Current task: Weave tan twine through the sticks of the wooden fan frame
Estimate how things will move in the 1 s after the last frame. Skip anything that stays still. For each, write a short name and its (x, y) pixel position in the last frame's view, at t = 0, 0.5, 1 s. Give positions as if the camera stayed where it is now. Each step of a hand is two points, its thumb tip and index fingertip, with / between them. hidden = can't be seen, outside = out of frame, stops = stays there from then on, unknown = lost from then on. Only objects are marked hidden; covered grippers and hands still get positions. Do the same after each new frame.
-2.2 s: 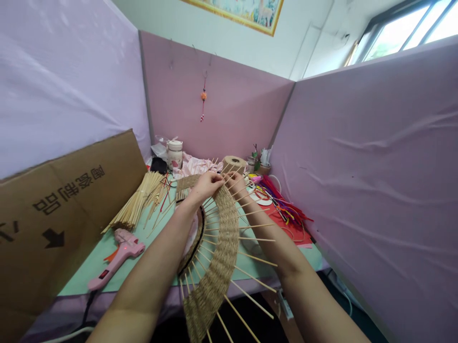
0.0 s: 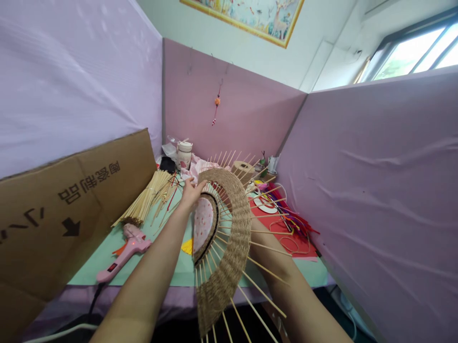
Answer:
left hand: (207, 180)/(197, 177) (209, 183)/(207, 185) (207, 183)/(205, 184)

